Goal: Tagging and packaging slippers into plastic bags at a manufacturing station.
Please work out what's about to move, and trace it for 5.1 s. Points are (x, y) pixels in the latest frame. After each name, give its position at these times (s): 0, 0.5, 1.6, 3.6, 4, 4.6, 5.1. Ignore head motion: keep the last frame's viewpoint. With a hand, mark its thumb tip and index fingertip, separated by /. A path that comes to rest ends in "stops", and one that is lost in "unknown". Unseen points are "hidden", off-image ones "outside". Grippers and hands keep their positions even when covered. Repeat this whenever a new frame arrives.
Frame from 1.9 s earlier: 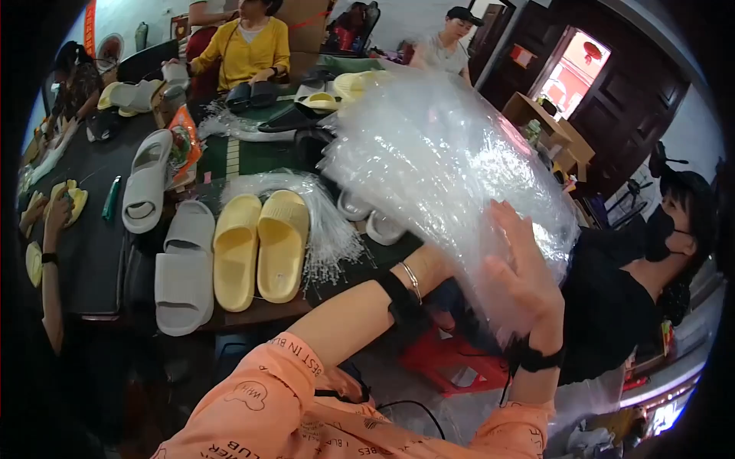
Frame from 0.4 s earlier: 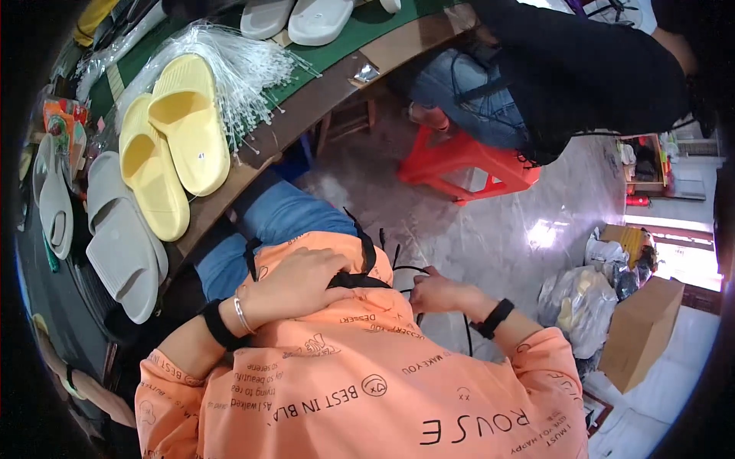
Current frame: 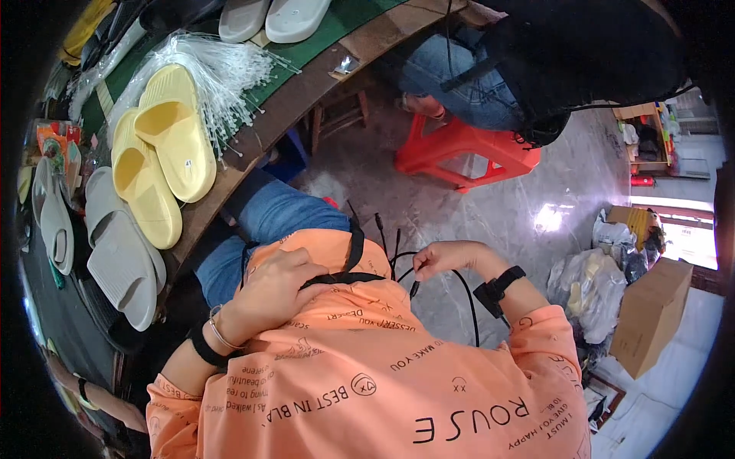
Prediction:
thin clear plastic tie: hidden hidden hidden (142, 178) (151, 140) (152, 142) (132, 110)
black cable: (442, 264) (424, 245) hidden hidden hidden hidden hidden
left hand: (323, 291)/(320, 276) (210, 323)/(210, 312) (218, 411)/(217, 404) (92, 218)/(113, 217) (115, 118)/(120, 117) (148, 120)/(150, 129) (119, 108)/(129, 106)
right hand: (414, 280)/(418, 280) (395, 244)/(394, 241) (292, 238)/(289, 234) (182, 200)/(187, 196) (188, 172)/(198, 174) (149, 170)/(148, 160) (197, 112)/(191, 110)

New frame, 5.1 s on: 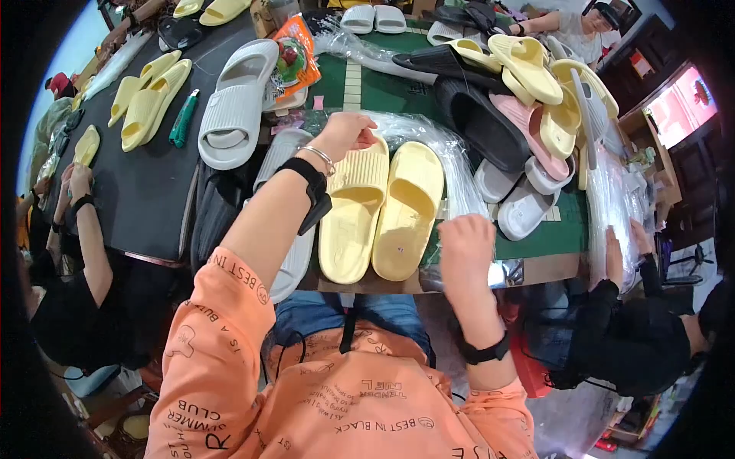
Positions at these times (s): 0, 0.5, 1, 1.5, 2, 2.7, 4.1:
thin clear plastic tie: (377, 138) (410, 181) (403, 192) (401, 193) (413, 162) (395, 136) (392, 143)
left hand: (370, 122)/(376, 132) (405, 151)/(409, 158) (411, 154)/(411, 155) (409, 155)/(406, 156) (413, 149)/(417, 155) (387, 139)/(395, 133) (390, 143)/(396, 140)
right hand: (444, 236)/(442, 230) (422, 232)/(418, 219) (392, 231)/(388, 230) (396, 237)/(396, 238) (396, 209)/(398, 200) (403, 142)/(406, 141) (398, 146)/(400, 148)

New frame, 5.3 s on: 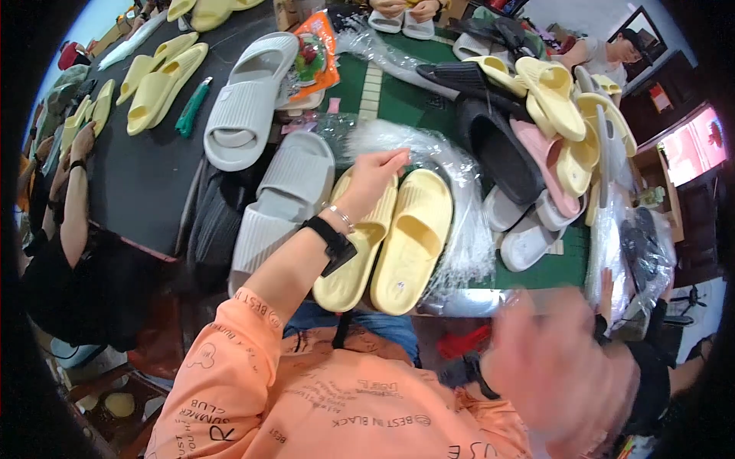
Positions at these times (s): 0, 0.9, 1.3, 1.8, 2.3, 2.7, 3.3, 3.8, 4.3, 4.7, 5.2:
yellow slipper (left foot): (357, 247) (363, 233) (397, 189) (560, 106) (554, 94) stops
yellow slipper (right foot): (411, 241) (421, 237) (504, 178) (598, 105) (586, 97) stops
grey slipper (left foot): (262, 241) (262, 241) (262, 241) (262, 241) (256, 254) (272, 264) (345, 265) (330, 200) (328, 191) (343, 216) (347, 219)
grey slipper (right foot): (296, 178) (296, 178) (296, 178) (296, 178) (296, 178) (333, 196) (517, 198) (391, 228) (406, 241) stops
thin clear plastic tie: hidden hidden hidden hidden hidden hidden hidden hidden hidden (450, 266) (425, 257)
left hand: (408, 159)/(413, 154) (331, 250)/(339, 228) (305, 243)/(306, 221) (290, 247)/(282, 218) (311, 274)/(302, 216) (311, 284)/(293, 260) (309, 296)/(309, 282) (321, 227)/(326, 201) (362, 211)/(349, 200) (378, 225)/(363, 222) (381, 232)/(366, 228)
right hand: (468, 320)/(487, 307) (371, 257)/(385, 234) (413, 243)/(441, 231) (597, 116)/(609, 104) (406, 207)/(412, 182) (336, 241)/(356, 212) (525, 211)/(541, 196) (408, 223)/(422, 205) (465, 268)/(463, 261) (458, 270)/(455, 269) (604, 335)/(600, 340)

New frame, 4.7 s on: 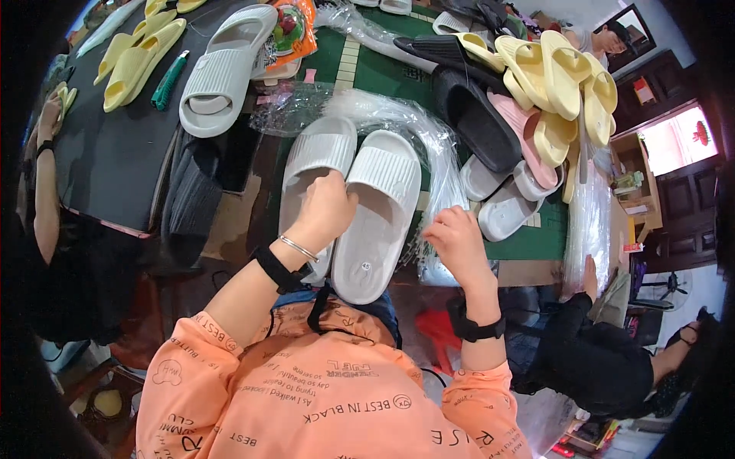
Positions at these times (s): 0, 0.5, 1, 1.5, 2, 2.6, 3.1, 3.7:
grey slipper (left foot): (315, 184) (319, 188) (318, 207) stops
thin clear plastic tie: (425, 233) (399, 223) (365, 210) (323, 196) (339, 194) (360, 192) (362, 197) (356, 160)
left hand: (350, 193)/(335, 191) (354, 200)/(338, 197) (362, 214)/(351, 216) (337, 124)/(330, 125) (309, 135)/(300, 134) (335, 101)/(337, 112) (372, 147)/(369, 150) (361, 146)/(357, 148)
right hand: (434, 237)/(431, 236) (592, 295)/(589, 301) (368, 218)/(366, 217) (333, 232)/(318, 234) (293, 168)/(286, 171) (399, 260)/(396, 242) (356, 279)/(354, 274) (336, 212)/(342, 203)

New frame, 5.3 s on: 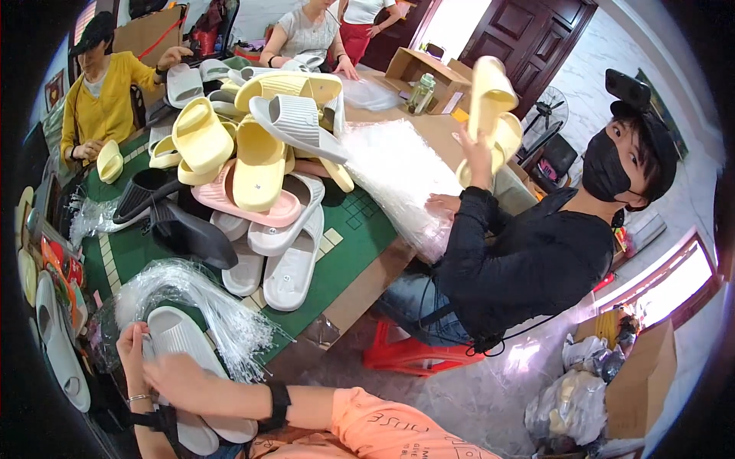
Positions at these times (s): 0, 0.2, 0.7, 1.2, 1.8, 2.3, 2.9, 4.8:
thin clear plastic tie: (146, 342) (141, 323) (139, 320) (144, 324) (151, 321) (148, 319) (144, 320) (141, 328)
left hand: (138, 326)/(145, 330) (134, 327)/(144, 326) (135, 325)/(137, 316) (148, 336)/(148, 322) (153, 327)/(155, 326) (144, 322)/(147, 321) (138, 320)/(143, 320) (136, 330)/(140, 331)
right hand: (161, 378)/(151, 359) (145, 332)/(139, 319) (146, 320)/(145, 319) (144, 323)/(150, 322) (152, 320)/(154, 320) (155, 321)/(157, 318) (152, 324)/(156, 324) (147, 330)/(150, 329)

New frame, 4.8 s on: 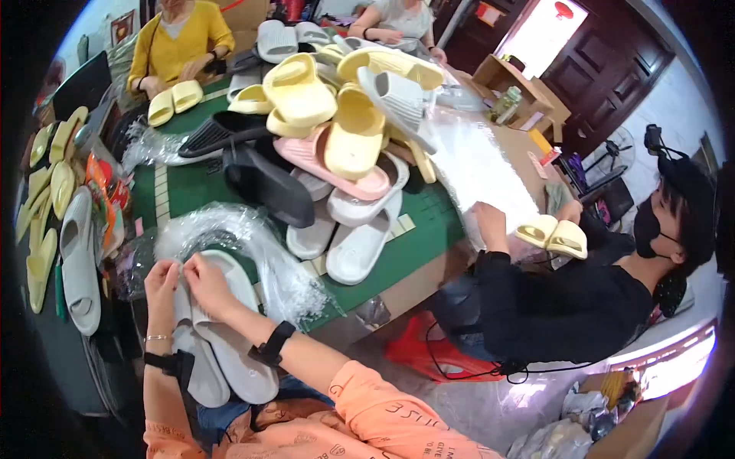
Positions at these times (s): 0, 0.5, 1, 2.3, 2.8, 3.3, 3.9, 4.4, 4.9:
grey slipper (left foot): (195, 350) (195, 350) (195, 350) (188, 345) (290, 78) (358, 77) (307, 86) (307, 86) (372, 175)
grey slipper (right foot): (235, 333) (235, 333) (235, 333) (228, 315) (378, 96) (413, 97) (362, 128) (362, 128) (400, 217)
nested pair of light grey slippers: (79, 262) (79, 262) (79, 262) (79, 262) (79, 262) (82, 265) (116, 279) (217, 280) (207, 277)
left hand: (176, 266)/(179, 268) (180, 262)/(183, 268) (182, 266)/(185, 270) (149, 307)/(139, 287) (113, 321)/(112, 314) (97, 304)/(102, 294) (143, 346)/(143, 327) (207, 361)/(208, 342) (186, 354)/(187, 337)
right hand: (188, 269)/(191, 268) (190, 265)/(194, 268) (192, 267)/(195, 271) (214, 359)/(208, 325) (320, 104)/(363, 61) (375, 83)/(383, 69) (233, 275)/(237, 232) (268, 293)/(293, 250) (379, 192)/(403, 180)

